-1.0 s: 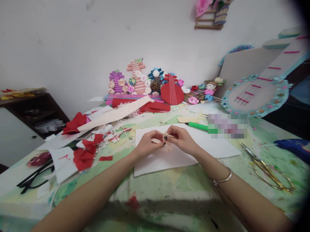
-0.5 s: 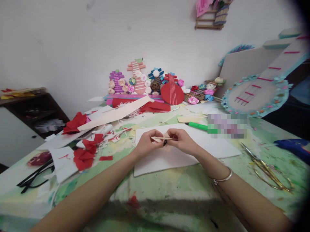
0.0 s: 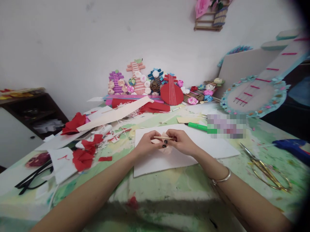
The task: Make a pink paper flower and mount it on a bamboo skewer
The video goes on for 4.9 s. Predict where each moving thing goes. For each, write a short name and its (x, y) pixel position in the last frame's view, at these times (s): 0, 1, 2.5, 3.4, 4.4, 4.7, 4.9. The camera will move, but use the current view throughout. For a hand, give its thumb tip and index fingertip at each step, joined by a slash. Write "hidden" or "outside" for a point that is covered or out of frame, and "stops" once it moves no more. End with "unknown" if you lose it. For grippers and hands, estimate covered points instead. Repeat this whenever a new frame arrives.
thin bamboo skewer: (170, 139) (172, 137) (170, 136) (170, 136) (174, 133) (175, 135) (174, 136)
left hand: (165, 145)/(162, 141) (166, 141)/(165, 138) (160, 140)/(160, 140) (163, 140)/(162, 139) (164, 141)/(162, 142) (163, 141)/(163, 144) (165, 145)/(165, 142)

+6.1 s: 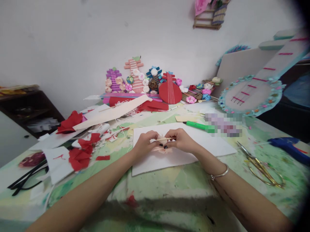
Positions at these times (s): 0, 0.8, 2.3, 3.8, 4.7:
thin bamboo skewer: (170, 139) (170, 140) (175, 133) (174, 133) (173, 131)
left hand: (161, 141)/(161, 143) (161, 143)/(161, 135) (159, 134)/(159, 142) (159, 133)/(163, 137) (158, 135)/(161, 135)
right hand: (165, 146)/(165, 143) (166, 143)/(166, 142) (165, 134)/(165, 136) (166, 132)/(168, 135) (166, 131)/(167, 134)

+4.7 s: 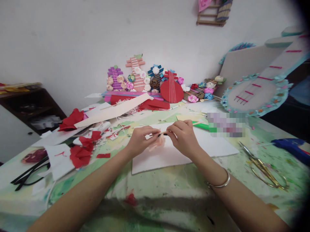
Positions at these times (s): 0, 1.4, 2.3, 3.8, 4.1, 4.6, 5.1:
left hand: (158, 134)/(162, 134) (161, 140)/(161, 136) (161, 139)/(162, 138) (163, 142)/(163, 141) (162, 140)/(164, 139) (162, 138)/(163, 142) (160, 140)/(164, 141)
right hand: (167, 130)/(168, 133) (163, 135)/(167, 135) (165, 135)/(169, 136) (165, 136)/(169, 137) (166, 134)/(169, 137) (165, 133)/(170, 139) (164, 135)/(170, 140)

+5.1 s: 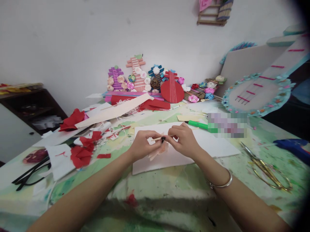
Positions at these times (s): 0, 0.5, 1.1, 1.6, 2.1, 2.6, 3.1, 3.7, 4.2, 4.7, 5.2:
pale pink paper flower petals: (160, 146) (161, 147) (161, 145) (161, 141) (162, 140) (161, 135) (162, 135) (164, 135) (164, 135) (163, 138) (162, 136)

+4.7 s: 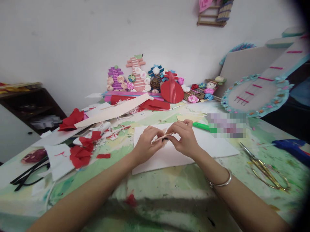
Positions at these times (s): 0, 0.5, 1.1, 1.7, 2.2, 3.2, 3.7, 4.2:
left hand: (165, 139)/(164, 140) (163, 139)/(163, 139) (164, 139)/(166, 137) (160, 136)/(165, 134) (161, 136)/(167, 134) (161, 138)/(167, 136) (162, 137)/(166, 133) (163, 137)/(163, 130)

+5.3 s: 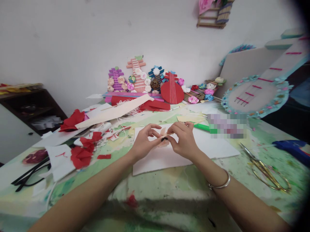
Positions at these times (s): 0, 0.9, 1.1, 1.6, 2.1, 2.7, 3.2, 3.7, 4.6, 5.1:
left hand: (165, 138)/(161, 129) (164, 136)/(157, 132) (163, 136)/(157, 132) (164, 136)/(157, 131) (164, 137)/(158, 133) stops
right hand: (169, 135)/(170, 136) (168, 134)/(162, 136) (169, 135)/(164, 137) (169, 135)/(165, 137) (169, 134)/(164, 136) (170, 133)/(165, 136) (170, 133)/(164, 137) (171, 133)/(164, 137) (170, 133)/(164, 137) (170, 134)/(167, 132)

